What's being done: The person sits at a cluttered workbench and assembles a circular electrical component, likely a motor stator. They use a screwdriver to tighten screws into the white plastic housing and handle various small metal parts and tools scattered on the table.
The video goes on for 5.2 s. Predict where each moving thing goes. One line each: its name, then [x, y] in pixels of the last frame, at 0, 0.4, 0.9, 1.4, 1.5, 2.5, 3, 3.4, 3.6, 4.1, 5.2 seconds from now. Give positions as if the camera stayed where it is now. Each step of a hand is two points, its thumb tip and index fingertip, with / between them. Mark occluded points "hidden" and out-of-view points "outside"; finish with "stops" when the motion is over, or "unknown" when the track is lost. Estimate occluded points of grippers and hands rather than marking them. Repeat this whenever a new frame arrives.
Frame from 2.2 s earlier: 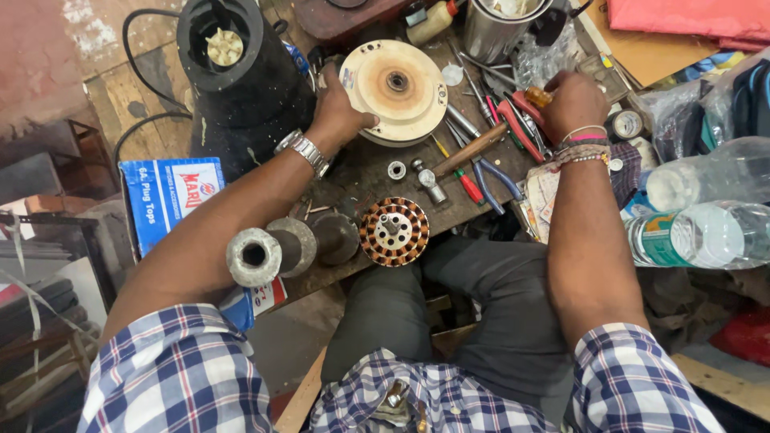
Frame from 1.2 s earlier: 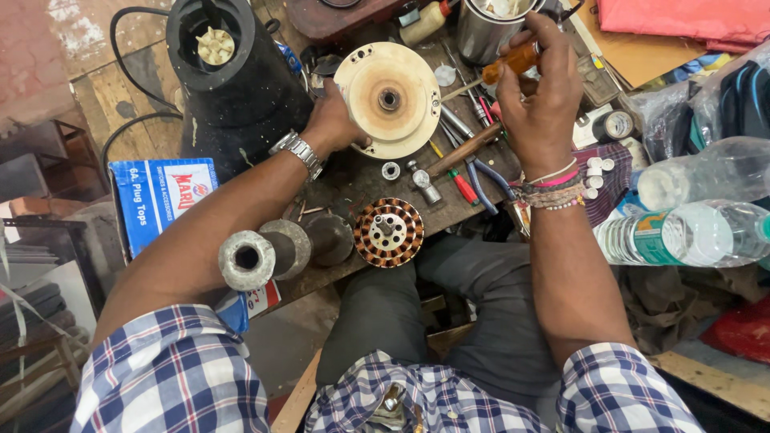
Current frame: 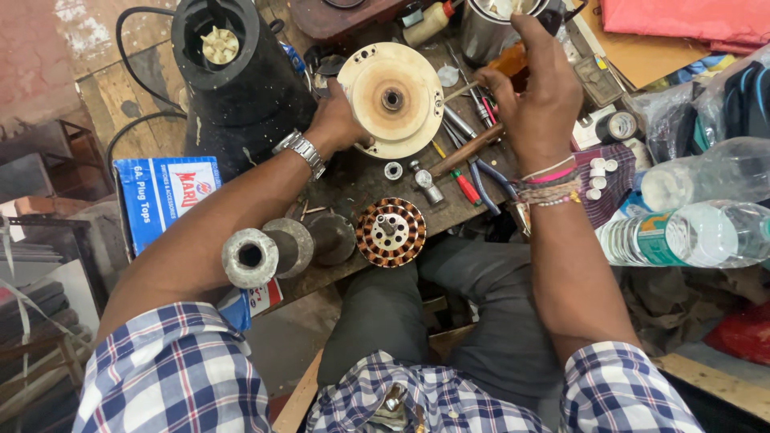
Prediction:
orange-handled screwdriver: [493, 72] [496, 71] [484, 76] [484, 75] [484, 76] [491, 70] [514, 68] [521, 81] [500, 113] stops
left hand: [372, 142]/[333, 83] [371, 143]/[334, 84] [362, 138]/[329, 81] [357, 134]/[327, 78] [357, 134]/[328, 78] [367, 136]/[329, 70] [374, 128]/[337, 80] [373, 129]/[337, 82] [372, 128]/[336, 86] [368, 116]/[340, 89] [360, 117]/[326, 86]
right hand: [483, 74]/[518, 16] [480, 72]/[518, 18] [476, 78]/[509, 25] [487, 82]/[512, 24] [481, 79]/[512, 21] [498, 74]/[516, 35] [505, 67]/[530, 24] [534, 91]/[551, 75] [541, 114]/[543, 104] [443, 109]/[445, 105] [440, 105]/[441, 100]

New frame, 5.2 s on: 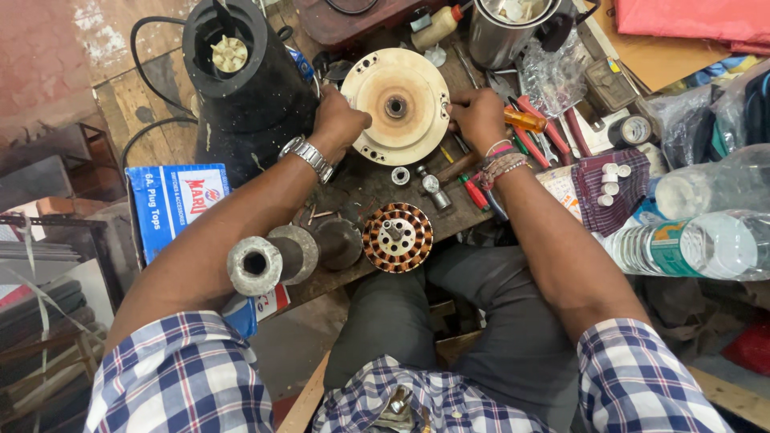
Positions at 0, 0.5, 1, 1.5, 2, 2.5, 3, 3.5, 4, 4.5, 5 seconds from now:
cream round motor housing: [395, 106] [399, 106] [401, 102] [405, 93] [400, 97] [401, 100] [395, 103] [402, 97] [401, 97] [407, 93] [399, 100]
left hand: [367, 120]/[333, 89] [363, 118]/[348, 90] [357, 113]/[348, 86] [356, 104]/[355, 78] [354, 104]/[353, 77] [368, 97]/[370, 82] [369, 108]/[355, 87] [366, 100]/[352, 81] [368, 99]/[351, 76] [366, 93]/[348, 64] [359, 96]/[344, 64]
right hand: [447, 107]/[448, 103] [449, 110]/[451, 106] [450, 117]/[449, 100] [456, 110]/[456, 91] [450, 112]/[448, 95] [449, 100]/[450, 101] [446, 91]/[449, 91] [454, 98]/[454, 94] [453, 97]/[454, 92] [460, 96]/[459, 93] [449, 114]/[452, 109]

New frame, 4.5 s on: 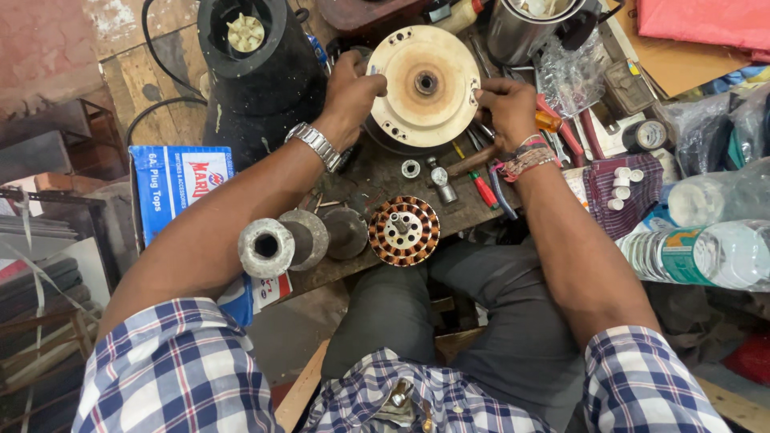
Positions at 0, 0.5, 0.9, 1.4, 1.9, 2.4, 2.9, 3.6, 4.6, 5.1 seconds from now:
left hand: [382, 83]/[364, 52] [374, 86]/[361, 52] [378, 93]/[369, 68] [377, 93]/[364, 57] [377, 98]/[368, 63] [377, 104]/[373, 80] [373, 99]/[375, 80] [373, 97]/[371, 71] [371, 100]/[372, 79] [368, 101]/[369, 76]
right hand: [477, 92]/[475, 88] [463, 109]/[467, 104] [461, 108]/[465, 104] [463, 110]/[468, 104] [463, 116]/[463, 108] [460, 113]/[461, 93] [462, 115]/[464, 92] [477, 104]/[481, 79] [471, 104]/[475, 85] [471, 106]/[469, 91]

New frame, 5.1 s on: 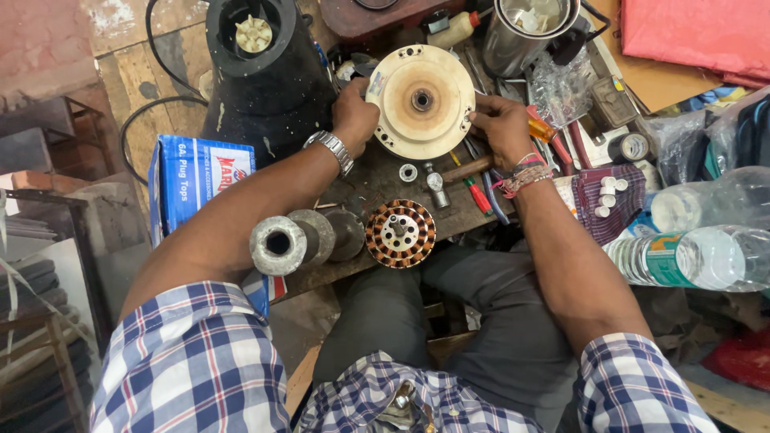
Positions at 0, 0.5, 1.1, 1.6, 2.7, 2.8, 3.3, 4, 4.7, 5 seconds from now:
left hand: [370, 106]/[371, 81] [369, 109]/[370, 85] [377, 113]/[376, 86] [380, 115]/[378, 82] [370, 108]/[361, 90] [369, 110]/[362, 95] [369, 112]/[368, 100] [374, 114]/[363, 98] stops
right hand: [469, 114]/[467, 99] [472, 108]/[470, 102] [462, 105]/[465, 100] [463, 111]/[471, 99] [480, 102]/[470, 93] [482, 100]/[471, 87] [497, 111]/[492, 74] [478, 114]/[481, 86] [472, 112]/[471, 102] [469, 111]/[469, 99]

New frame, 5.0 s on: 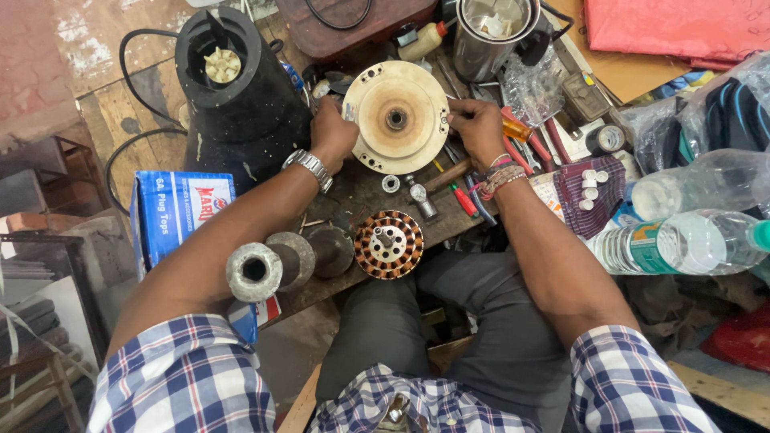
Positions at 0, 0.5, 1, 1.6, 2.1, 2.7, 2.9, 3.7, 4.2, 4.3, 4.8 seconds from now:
cream round motor housing: [396, 117] [397, 113] [408, 112] [406, 105] [406, 104] [406, 104] [405, 103] [409, 102] [409, 103] [409, 103] [403, 111]
blue plug tops box: [189, 226] [188, 224] [169, 253] [152, 261] stops
left hand: [350, 123]/[341, 109] [350, 125]/[353, 111] [366, 134]/[355, 106] [366, 126]/[355, 97] [362, 137]/[352, 105] [364, 134]/[353, 103] [365, 135]/[354, 103] [366, 133]/[353, 99] stops
right hand: [446, 116]/[446, 105] [449, 109]/[445, 104] [457, 106]/[456, 92] [457, 97]/[454, 84] [460, 113]/[463, 96] [461, 100]/[458, 95] [459, 99]/[457, 95] [458, 104]/[460, 89] [460, 107]/[464, 92] [461, 108]/[465, 93] [455, 107]/[454, 100]

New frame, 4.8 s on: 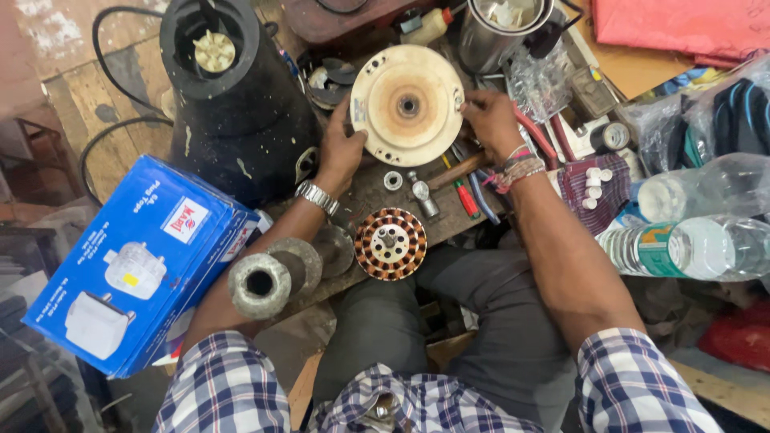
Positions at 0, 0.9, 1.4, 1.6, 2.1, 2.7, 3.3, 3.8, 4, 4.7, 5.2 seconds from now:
orange-handled screwdriver: hidden [483, 116] [548, 75] [533, 72] [537, 68] stops
left hand: [365, 131]/[349, 88] [371, 129]/[352, 84] [376, 123]/[356, 79] stops
right hand: [460, 101]/[458, 93] [488, 122]/[499, 112] [566, 61]/[606, 20] [554, 57]/[596, 18] [554, 52]/[597, 13] [544, 54]/outside [540, 57]/[582, 2] [541, 59]/[585, 2] [542, 62]/[586, 1] [542, 60]/[582, 7] [544, 51]/[584, 0]

